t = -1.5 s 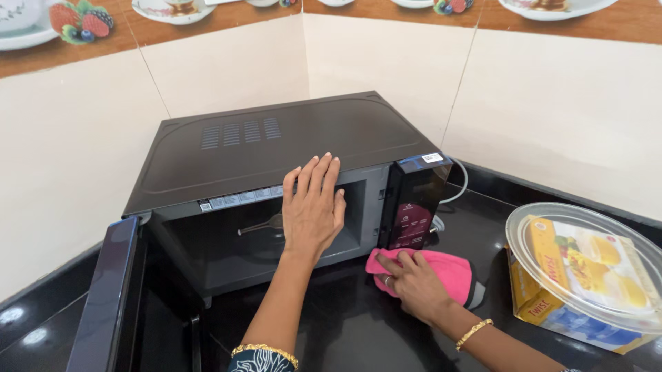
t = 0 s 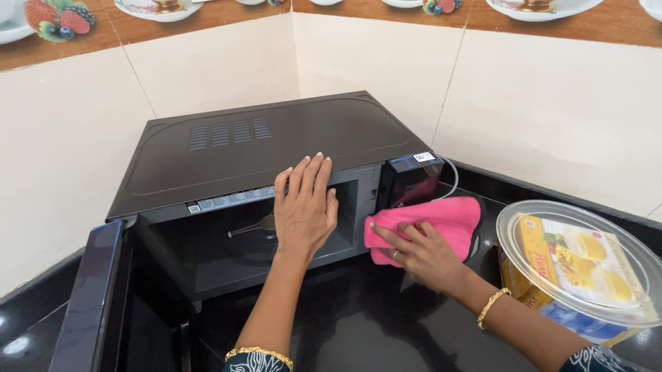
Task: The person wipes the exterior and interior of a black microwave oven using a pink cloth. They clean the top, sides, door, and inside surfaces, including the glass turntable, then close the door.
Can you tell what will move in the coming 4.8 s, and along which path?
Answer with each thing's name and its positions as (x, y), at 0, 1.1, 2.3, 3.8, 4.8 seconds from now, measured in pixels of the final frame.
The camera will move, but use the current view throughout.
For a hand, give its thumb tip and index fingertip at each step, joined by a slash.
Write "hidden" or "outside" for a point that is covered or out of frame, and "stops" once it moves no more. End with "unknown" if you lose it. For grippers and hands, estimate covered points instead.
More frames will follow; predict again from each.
pink cleaning cloth: (429, 224) (410, 210) (432, 197) (431, 224) (424, 144)
left hand: (331, 192)/(326, 160) (331, 191)/(325, 163) (372, 187)/(350, 156) (363, 174)/(353, 155) (374, 135)/(353, 120)
right hand: (400, 261)/(387, 248) (433, 214)/(400, 201) (436, 175)/(431, 171) (434, 197)/(427, 183) (432, 119)/(414, 114)

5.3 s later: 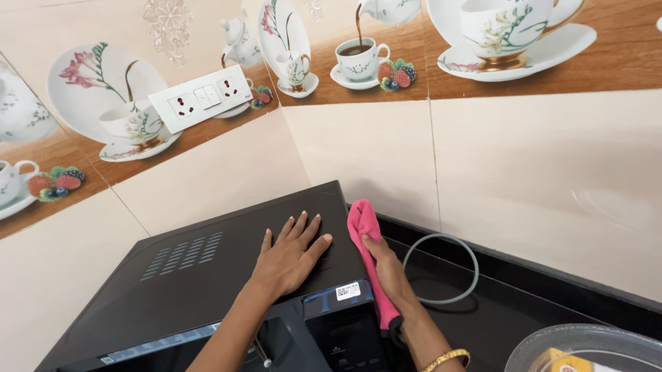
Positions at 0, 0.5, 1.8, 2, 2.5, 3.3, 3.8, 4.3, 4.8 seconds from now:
pink cleaning cloth: (370, 260) (377, 284) (363, 221) (368, 225) (388, 270) (364, 212) (381, 244) (418, 344) (421, 366)
right hand: (368, 235)/(354, 231) (374, 266)/(359, 273) (364, 214)/(352, 218) (369, 233)/(358, 239) (381, 277)/(374, 282) (363, 220)/(354, 226) (377, 259)/(369, 267) (393, 286)/(381, 292) (409, 320)/(395, 333)

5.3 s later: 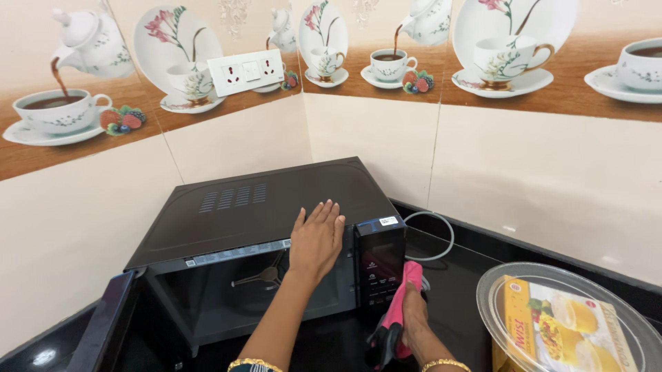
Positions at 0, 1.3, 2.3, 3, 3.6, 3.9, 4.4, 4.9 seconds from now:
pink cleaning cloth: (397, 310) (368, 267) (356, 254) (259, 274) (346, 178) (355, 197) (281, 212) (250, 213)
left hand: (340, 217)/(335, 204) (305, 245)/(307, 221) (205, 253)/(182, 244) (184, 252)/(175, 250) (174, 236)/(158, 245) (178, 232)/(170, 242) (169, 223)/(172, 242) (166, 218)/(170, 238)
right hand: (412, 283)/(406, 299) (386, 244)/(399, 243) (319, 245)/(327, 211) (230, 275)/(227, 244) (328, 161)/(355, 131) (337, 184)/(360, 164) (267, 205)/(282, 182) (239, 201)/(242, 178)

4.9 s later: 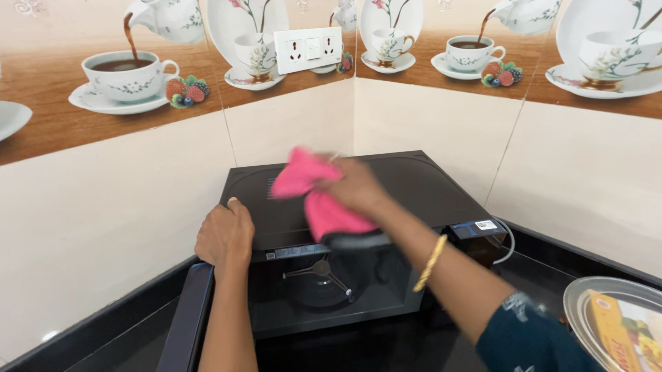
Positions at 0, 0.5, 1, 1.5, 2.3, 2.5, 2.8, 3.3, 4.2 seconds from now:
pink cleaning cloth: (324, 200) (421, 174) (366, 176) (303, 193) (299, 167) (293, 182) (278, 188) (270, 209) (308, 254)
left hand: (231, 199)/(230, 220) (224, 199)/(231, 213) (212, 195)/(222, 213) (197, 184)/(220, 205) (193, 182)/(215, 203) (195, 183)/(218, 204) (192, 180)/(216, 204) (164, 189)/(193, 199) (229, 202)/(238, 216)
right hand: (315, 186)/(315, 162) (411, 157)/(433, 144) (351, 164)/(360, 147) (281, 190)/(282, 166) (281, 152)/(286, 122) (278, 174)/(280, 156) (257, 185)/(253, 169) (246, 213)/(231, 198) (289, 255)/(271, 254)

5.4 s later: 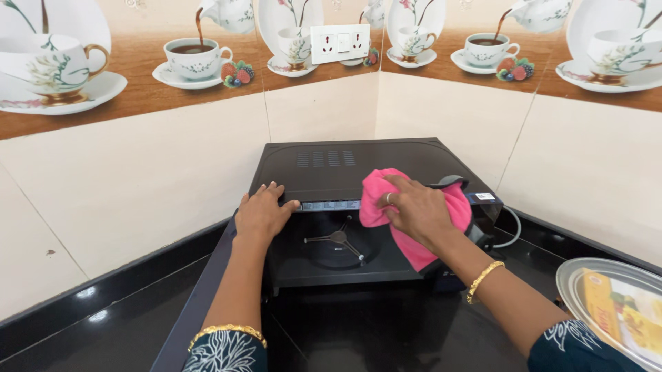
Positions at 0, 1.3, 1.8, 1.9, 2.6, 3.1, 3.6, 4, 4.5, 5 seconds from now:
pink cleaning cloth: (414, 217) (446, 291) (394, 227) (373, 228) (275, 232) (263, 269) (250, 354) outside outside outside
black microwave door: (199, 302) (221, 315) (234, 303) (238, 303) (262, 304) (261, 322) (265, 320) (266, 304) (266, 299) (273, 296)
left hand: (296, 205)/(280, 188) (251, 261)/(253, 220) (257, 252)/(237, 214) (255, 253)/(235, 215) (248, 244)/(239, 225) (180, 230)/(250, 227) (191, 230)/(241, 232) (254, 266)/(239, 234) (251, 266)/(233, 237) (254, 271)/(238, 243)
right hand: (389, 214)/(384, 209) (424, 304)/(421, 286) (392, 228)/(384, 197) (370, 231)/(361, 201) (287, 224)/(264, 194) (270, 266)/(227, 248) (273, 343)/(204, 342) outside outside outside

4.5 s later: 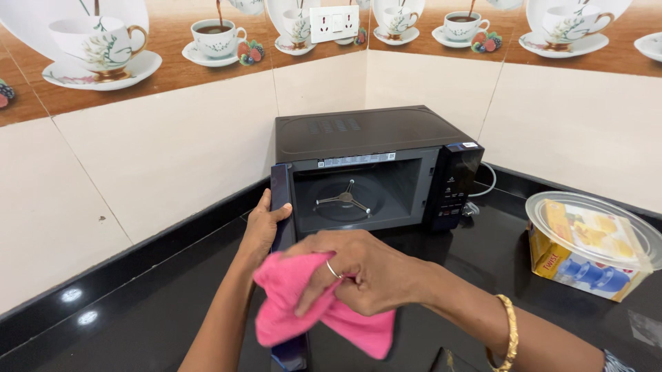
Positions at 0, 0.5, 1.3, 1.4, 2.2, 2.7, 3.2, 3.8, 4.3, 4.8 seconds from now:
pink cleaning cloth: (316, 304) (329, 311) (305, 304) (300, 311) (283, 313) (293, 261) (292, 235) (290, 259) (293, 306) (291, 312)
black microwave door: (286, 253) (293, 250) (261, 269) (257, 271) (257, 269) (259, 274) (271, 264) (278, 269) stops
left hand: (291, 202)/(267, 185) (295, 204)/(273, 190) (272, 211)/(258, 193) (270, 208)/(256, 191) (278, 247)/(252, 203) (280, 242)/(254, 202) (273, 252)/(256, 216) (278, 250)/(261, 214) (276, 249)/(259, 219) (271, 255)/(256, 221)
right hand: (349, 289)/(304, 314) (381, 311)/(341, 334) (303, 314)/(298, 291) (301, 334)/(301, 319) (279, 331)/(287, 288) (293, 246)/(285, 217) (290, 210)/(294, 183) (283, 244)/(278, 209) (281, 304)/(283, 269) (281, 319)/(269, 302)

